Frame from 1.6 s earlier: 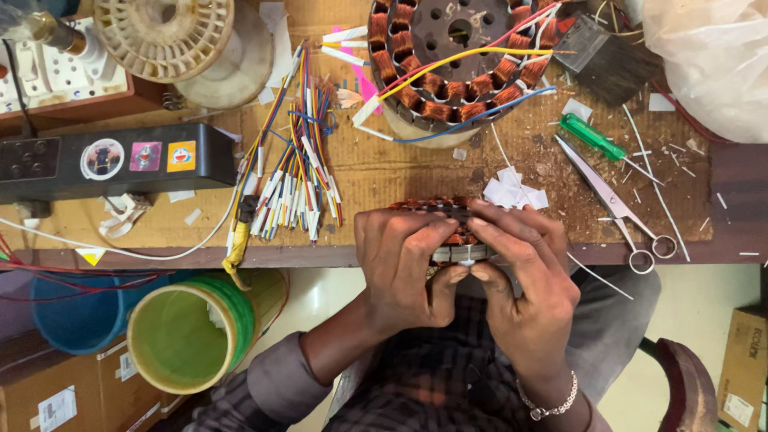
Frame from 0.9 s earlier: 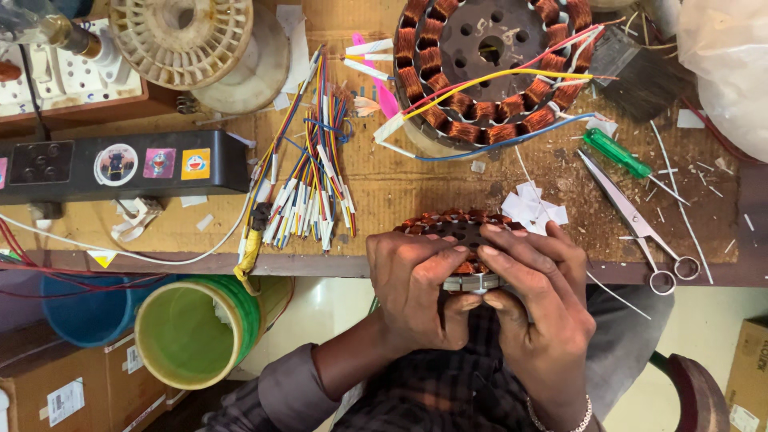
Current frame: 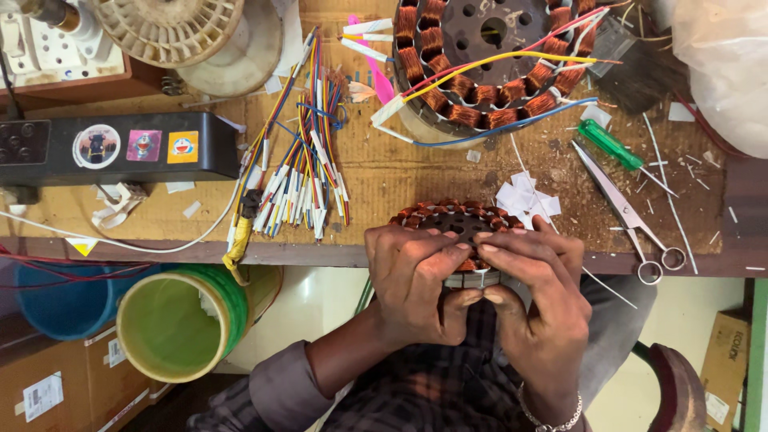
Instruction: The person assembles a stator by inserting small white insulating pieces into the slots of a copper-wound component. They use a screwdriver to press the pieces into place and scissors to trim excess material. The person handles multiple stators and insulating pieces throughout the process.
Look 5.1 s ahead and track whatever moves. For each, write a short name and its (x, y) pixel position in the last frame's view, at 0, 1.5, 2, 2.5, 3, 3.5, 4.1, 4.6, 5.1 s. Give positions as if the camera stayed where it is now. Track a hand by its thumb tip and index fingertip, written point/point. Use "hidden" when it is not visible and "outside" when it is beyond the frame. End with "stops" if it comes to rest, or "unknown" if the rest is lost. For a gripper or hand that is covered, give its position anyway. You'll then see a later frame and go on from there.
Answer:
small copper-wound stator: (458, 242) (483, 245) (455, 209) (460, 220) (507, 235) (512, 236) (527, 237) (517, 219) (500, 222)
green-handled screwdriver: (622, 154) (622, 154) (622, 154) (622, 154) (622, 154) (622, 154) (655, 160) outside (644, 225)
left hand: (483, 286)/(460, 249) (473, 263)/(479, 216) (478, 278)/(435, 218) (457, 256)/(422, 198) (496, 264)/(519, 219) (507, 259)/(540, 213) (518, 259)/(542, 193) (513, 239)/(522, 191) (513, 245)/(517, 191)
right hand: (472, 280)/(488, 249) (515, 273)/(526, 219) (467, 273)/(487, 229) (533, 270)/(542, 254) (500, 259)/(537, 241) (553, 240)/(551, 253) (655, 186)/(675, 138) (706, 320)/(750, 277) (594, 240)/(682, 177)

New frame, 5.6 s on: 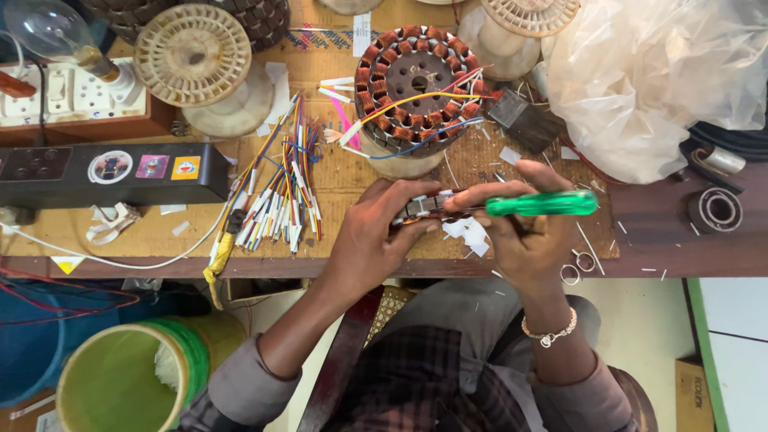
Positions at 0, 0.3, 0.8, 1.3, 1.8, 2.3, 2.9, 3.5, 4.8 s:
small copper-wound stator: (432, 208) (436, 205) (437, 215) (439, 210) (438, 202) (439, 199) (442, 202) (452, 230) (436, 255)
green-handled screwdriver: (523, 206) (523, 246) (542, 242) (498, 274) (484, 277) (488, 284) (459, 294) (571, 171) (555, 173)
left hand: (437, 226)/(434, 183) (439, 221)/(437, 180) (449, 233)/(444, 192) (440, 224)/(432, 198) (431, 221)/(438, 183) (436, 221)/(438, 181) (439, 223)/(439, 186) (454, 269)/(442, 194) (455, 304)/(475, 243)
right hand: (478, 210)/(515, 163) (485, 210)/(484, 199) (511, 228)/(526, 218) (470, 246)/(498, 245) (456, 243)/(487, 242) (458, 245)/(487, 244) (437, 236)/(465, 249) (576, 191)/(582, 154) (490, 281)/(479, 266)

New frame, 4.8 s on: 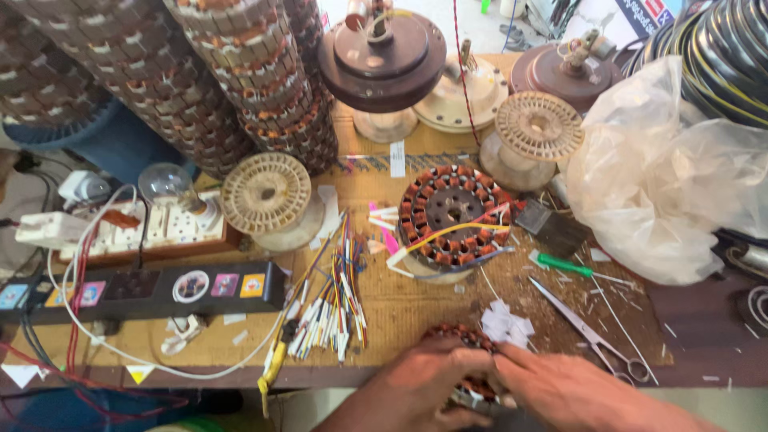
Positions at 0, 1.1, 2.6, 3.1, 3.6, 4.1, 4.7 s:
small copper-wound stator: (462, 366) (447, 342) (477, 327) (483, 329) (474, 325) stops
green-handled screwdriver: (580, 270) (580, 270) (562, 401) (567, 369) (526, 390) stops
left hand: (482, 423)/(494, 365) (432, 388)/(451, 355) (488, 340)/(469, 309) (487, 346)/(491, 305) (481, 339)/(486, 296) stops
right hand: (519, 389)/(506, 372) (519, 315)/(519, 309) (530, 406)/(538, 358) (534, 355)/(547, 338) (491, 353)/(510, 358) (491, 340)/(508, 352) (499, 345)/(513, 352)

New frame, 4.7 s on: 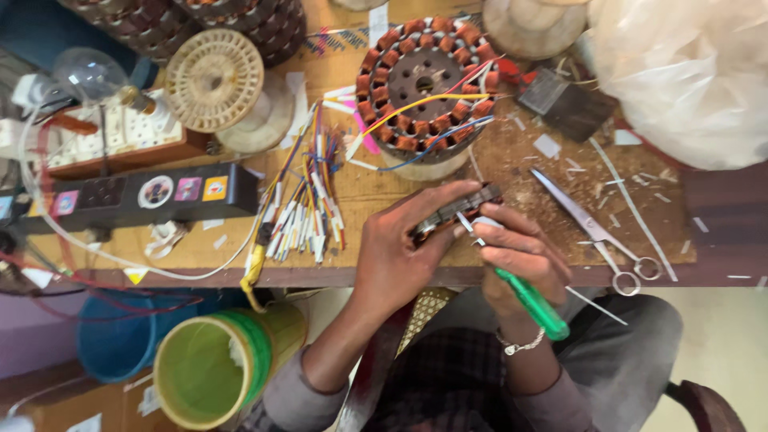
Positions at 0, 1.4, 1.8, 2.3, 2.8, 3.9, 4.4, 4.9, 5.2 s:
small copper-wound stator: (455, 214) (453, 224) (461, 239) (462, 255) (460, 254) (454, 239) (451, 240) (452, 210) (457, 219)
green-handled screwdriver: (516, 284) (547, 356) (585, 159) (561, 178) stops
small white insulating piece: hidden hidden hidden (475, 212) (475, 242) hidden hidden (634, 169) (615, 190)
left hand: (463, 229)/(471, 182) (460, 243)/(485, 203) (462, 263)/(496, 236) (446, 280)/(492, 239) (471, 272)/(478, 176) (468, 260)/(454, 146) (462, 259)/(452, 147) (462, 229)/(448, 153) (462, 241)/(468, 193)
right hand: (481, 237)/(496, 245) (510, 298)/(509, 288) (598, 153)/(610, 134) (484, 249)/(482, 220) (495, 251)/(478, 226) (495, 244)/(460, 223) (488, 239)/(484, 222) (623, 162)/(622, 155) (620, 183)/(617, 181)

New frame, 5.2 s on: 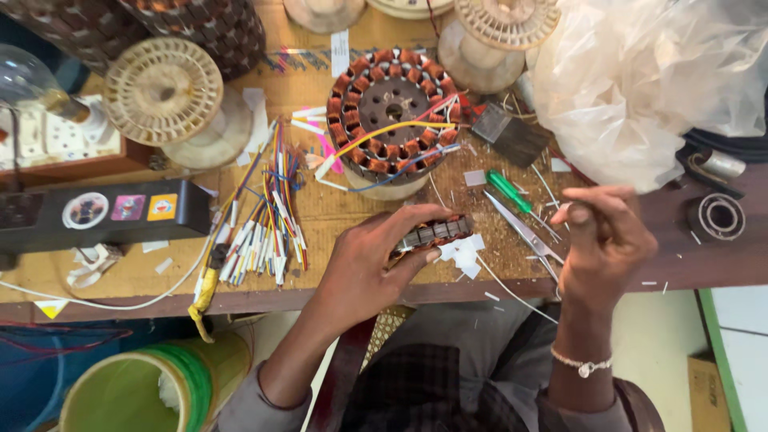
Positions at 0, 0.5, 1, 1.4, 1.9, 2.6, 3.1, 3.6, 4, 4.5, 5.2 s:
small white insulating piece: (565, 208) (537, 238) (458, 255) (458, 248) (440, 251) (445, 233) (443, 235) (444, 240) (438, 242) (442, 239) (442, 237)
left hand: (437, 256)/(442, 211) (436, 251)/(437, 204) (440, 256)/(435, 206) (441, 252)/(441, 206) (414, 246)/(433, 201) (434, 242)/(443, 199) (436, 245)/(447, 205) (436, 251)/(441, 197) (429, 251)/(434, 213) (434, 250)/(434, 212) (431, 255)/(423, 229)
right hand: (569, 202)/(567, 200) (537, 233)/(553, 233) (464, 251)/(475, 255) (453, 250)/(470, 254) (429, 257)/(448, 260) (453, 227)/(456, 228) (454, 239)/(454, 229) (456, 244)/(460, 227) (456, 248)/(453, 233) (458, 242)/(457, 234) (458, 250)/(448, 237)

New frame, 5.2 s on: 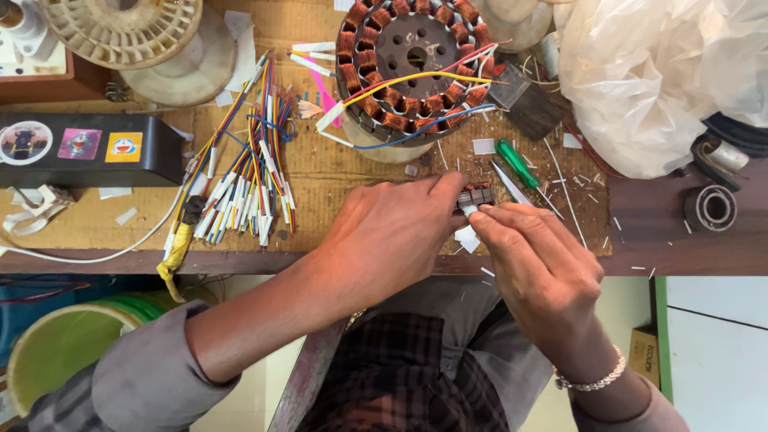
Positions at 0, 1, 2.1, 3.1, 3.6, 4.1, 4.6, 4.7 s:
small copper-wound stator: (454, 199) (445, 228) (438, 239) (439, 206) (434, 195) (415, 198) stops
small white insulating piece: (468, 209) (449, 244) (449, 270) hidden hidden hidden hidden hidden
left hand: (446, 227)/(441, 197) (432, 267)/(451, 210) (454, 270)/(428, 234) (434, 238)/(426, 185) (425, 215)/(416, 172) (406, 220)/(408, 175) (406, 213)/(431, 168) (411, 211)/(430, 170)
right hand: (484, 225)/(479, 210) (452, 248)/(494, 205) (444, 272)/(464, 233) (452, 214)/(477, 182) (427, 224)/(456, 188) (432, 213)/(447, 211) (439, 205)/(443, 205) (432, 201)/(441, 206)

